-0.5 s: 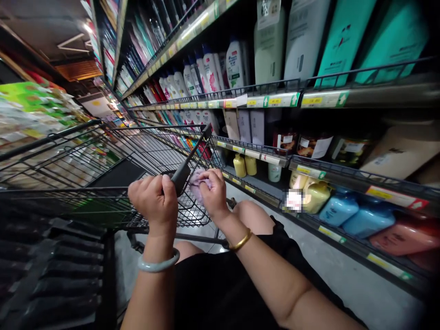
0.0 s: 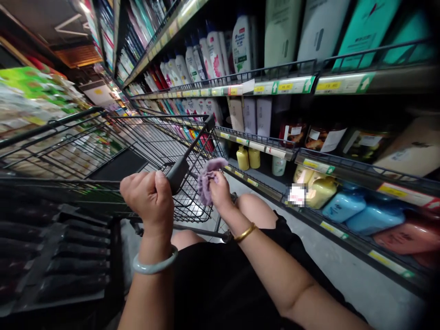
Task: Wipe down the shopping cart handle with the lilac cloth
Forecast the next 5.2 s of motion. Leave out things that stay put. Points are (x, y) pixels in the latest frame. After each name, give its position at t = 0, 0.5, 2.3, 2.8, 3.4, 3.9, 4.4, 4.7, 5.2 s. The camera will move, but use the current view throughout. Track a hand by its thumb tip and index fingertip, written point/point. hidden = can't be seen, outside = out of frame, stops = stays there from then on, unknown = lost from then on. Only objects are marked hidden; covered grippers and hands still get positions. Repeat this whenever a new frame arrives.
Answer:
lilac cloth: (208, 179) (202, 181) (206, 149) (189, 141) (157, 167) (204, 130) (205, 154) (205, 171) (195, 188)
black wire shopping cart: (141, 167) (121, 181) (107, 169) (94, 183) (74, 194) (72, 196) (90, 186) (93, 185) (95, 183)
left hand: (160, 173)/(159, 196) (147, 190)/(152, 213) (135, 211)/(144, 225) (133, 214)/(141, 226) (129, 216)/(141, 225) (129, 217)/(140, 226) (130, 213)/(141, 223) (134, 206)/(142, 220) (140, 190)/(147, 207)
right hand: (207, 178)/(201, 174) (205, 173)/(202, 170) (207, 142)/(203, 134) (194, 136)/(186, 133) (158, 167)/(150, 167) (201, 120)/(201, 121) unknown

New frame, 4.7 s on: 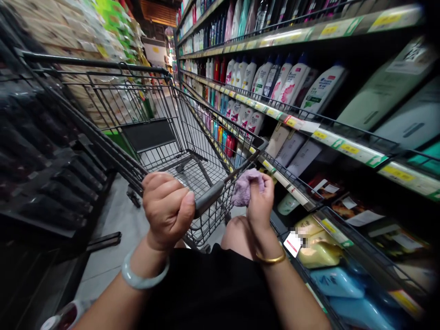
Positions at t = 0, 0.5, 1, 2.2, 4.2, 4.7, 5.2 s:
lilac cloth: (246, 186) (230, 196) (220, 193) (243, 183) (240, 196) (241, 186) (242, 177)
black wire shopping cart: (167, 156) (168, 154) (174, 149) (180, 150) (175, 155) (176, 152) (172, 150)
left hand: (192, 195)/(188, 209) (200, 181)/(193, 197) (184, 172)/(173, 192) (211, 174)/(186, 185) (190, 179)/(162, 191) (181, 189)/(147, 203) (181, 189)/(151, 203)
right hand: (247, 185)/(249, 183) (227, 197)/(228, 192) (221, 192)/(222, 187) (249, 174)/(252, 172) (242, 187)/(240, 185) unknown

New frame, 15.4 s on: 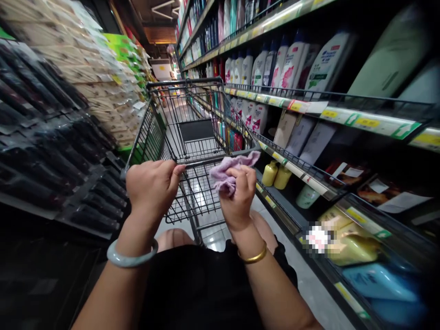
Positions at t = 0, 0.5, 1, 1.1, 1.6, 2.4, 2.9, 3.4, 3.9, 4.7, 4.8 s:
lilac cloth: (229, 172) (201, 177) (206, 183) (202, 189) (225, 175) (221, 183) (219, 179) (222, 183) (216, 183) (204, 151) (212, 160)
black wire shopping cart: (192, 151) (195, 143) (194, 145) (194, 145) (196, 145) (194, 143) (188, 142) (185, 144) (185, 143) (185, 138) (185, 137)
right hand: (217, 180)/(218, 172) (194, 191)/(188, 184) (195, 193)/(189, 189) (198, 193)/(192, 192) (216, 183)/(214, 177) (217, 185)/(216, 181) (216, 185)/(212, 181) (222, 182)/(223, 176) (216, 178)/(216, 173) (203, 154)/(203, 148) (210, 159)/(210, 152)

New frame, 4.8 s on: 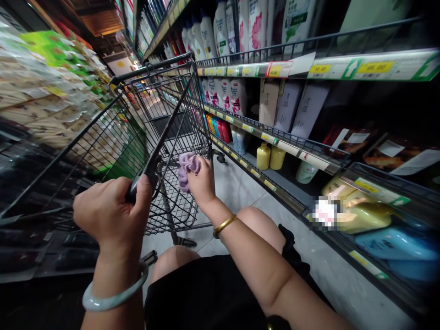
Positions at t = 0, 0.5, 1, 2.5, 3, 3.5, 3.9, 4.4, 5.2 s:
lilac cloth: (188, 170) (171, 173) (138, 183) (163, 190) (163, 188) (175, 191) (164, 189) (148, 193) (147, 198)
black wire shopping cart: (141, 151) (136, 153) (138, 154) (136, 168) (136, 169) (134, 168) (132, 163) (128, 169) (129, 168)
left hand: (145, 182)/(126, 208) (133, 189)/(114, 217) (117, 200)/(102, 232) (71, 228)/(68, 252) (37, 232)/(66, 223) (122, 182)/(111, 199) (94, 194)/(90, 215) (70, 207)/(75, 224) (18, 228)/(25, 254)
right hand: (185, 168)/(182, 160) (175, 178)/(170, 169) (151, 190)/(142, 180) (165, 190)/(155, 182) (167, 189)/(159, 185) (175, 189)/(172, 183) (165, 195)/(159, 190) (153, 197)/(143, 194) (151, 203)/(140, 201)

